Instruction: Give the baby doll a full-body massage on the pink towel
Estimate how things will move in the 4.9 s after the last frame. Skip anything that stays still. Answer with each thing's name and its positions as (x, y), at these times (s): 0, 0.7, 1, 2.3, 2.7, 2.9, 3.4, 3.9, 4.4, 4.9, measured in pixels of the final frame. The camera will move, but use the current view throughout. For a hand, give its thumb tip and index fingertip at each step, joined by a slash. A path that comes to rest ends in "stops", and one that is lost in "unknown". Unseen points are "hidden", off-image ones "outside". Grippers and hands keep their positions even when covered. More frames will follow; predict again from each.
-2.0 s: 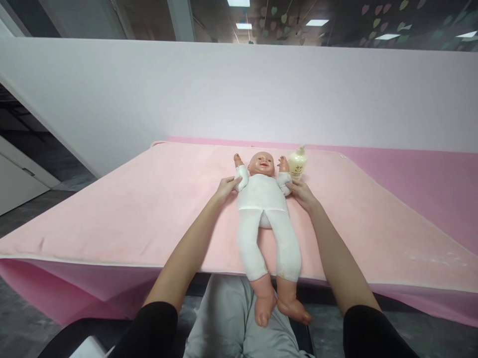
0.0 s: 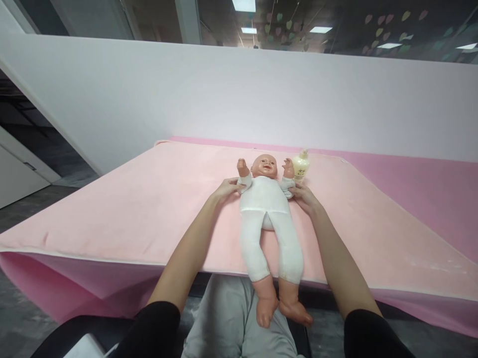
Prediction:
left hand: (246, 187)/(248, 183) (244, 188)/(245, 189) (247, 181)/(243, 187) (245, 184)/(246, 186) (249, 181)/(245, 187) (248, 181)/(246, 186) (240, 194)/(244, 189) (249, 182)/(245, 188) (251, 187)/(247, 181) (236, 176)/(231, 174)
right hand: (289, 190)/(286, 183) (289, 194)/(288, 184) (287, 185)/(287, 183) (289, 190)/(287, 183) (285, 184)/(286, 184) (287, 186)/(286, 183) (291, 194)/(291, 191) (285, 185)/(285, 183) (280, 188)/(286, 180) (305, 181)/(307, 175)

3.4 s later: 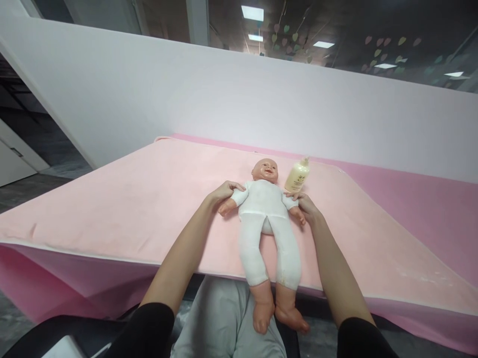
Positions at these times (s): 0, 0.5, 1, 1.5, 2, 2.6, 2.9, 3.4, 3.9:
left hand: (240, 196)/(244, 192) (250, 185)/(245, 190) (252, 190)/(248, 184) (237, 178)/(232, 175) unknown
right hand: (290, 200)/(290, 197) (285, 190)/(285, 188) (281, 193)/(286, 185) (305, 188)/(307, 182) (313, 189)/(315, 189) (333, 198)/(335, 199) (303, 192)/(300, 189) (286, 195)/(282, 193) (285, 196)/(282, 197)

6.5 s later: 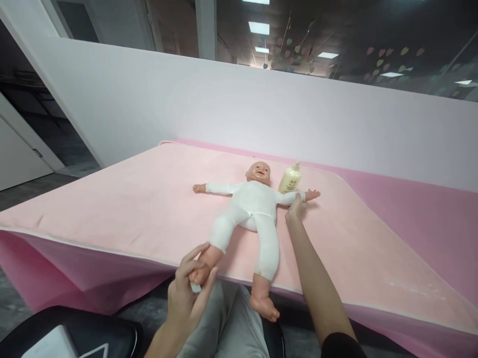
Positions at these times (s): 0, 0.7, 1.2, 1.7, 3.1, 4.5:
left hand: (213, 271)/(204, 264) (228, 220)/(223, 209) (224, 253)/(219, 243) (232, 209)/(228, 200) (218, 257)/(213, 238) (240, 207)/(241, 195)

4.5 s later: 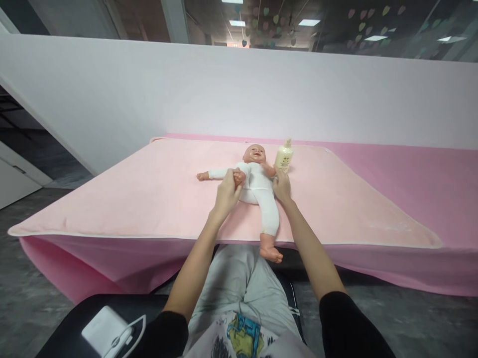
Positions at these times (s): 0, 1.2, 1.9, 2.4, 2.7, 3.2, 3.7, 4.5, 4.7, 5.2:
left hand: (242, 183)/(241, 173) (238, 196)/(236, 184) (234, 186)/(230, 176) (228, 233)/(226, 220) (236, 194)/(234, 184) (232, 231)/(234, 217) (244, 190)/(244, 181) (243, 191)/(244, 179) (245, 191)/(246, 180) (233, 224)/(229, 209)

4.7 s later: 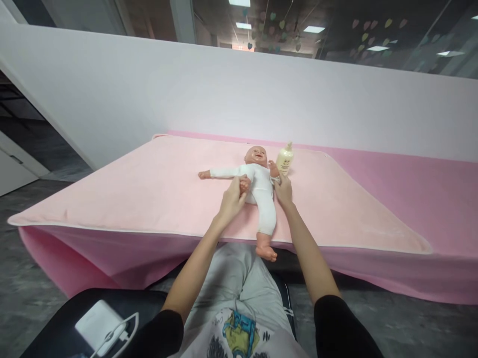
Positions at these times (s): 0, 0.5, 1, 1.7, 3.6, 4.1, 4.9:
left hand: (245, 191)/(247, 180) (233, 223)/(230, 208) (239, 188)/(235, 180) (240, 181)/(237, 173) (231, 222)/(229, 213) (230, 240)/(234, 228) (220, 172)/(227, 174)
right hand: (275, 180)/(276, 170) (289, 176)/(294, 172) (276, 178)/(277, 170) (275, 183)/(272, 171) (284, 179)/(286, 174) (282, 214)/(287, 206) (256, 253)/(272, 240)

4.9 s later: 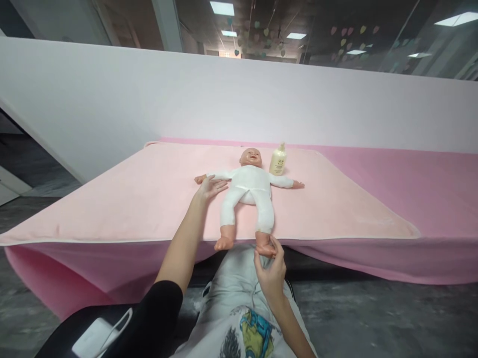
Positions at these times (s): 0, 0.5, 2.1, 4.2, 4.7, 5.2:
left hand: (217, 176)/(223, 177) (215, 172)/(213, 168) (230, 175)/(226, 161) (227, 175)/(218, 161) (233, 180)/(237, 166) (227, 174)/(216, 159)
right hand: (257, 252)/(273, 237) (261, 253)/(261, 244) (260, 186)/(265, 185) (275, 205)/(281, 204) (260, 176)/(264, 179) (277, 213)/(282, 212)

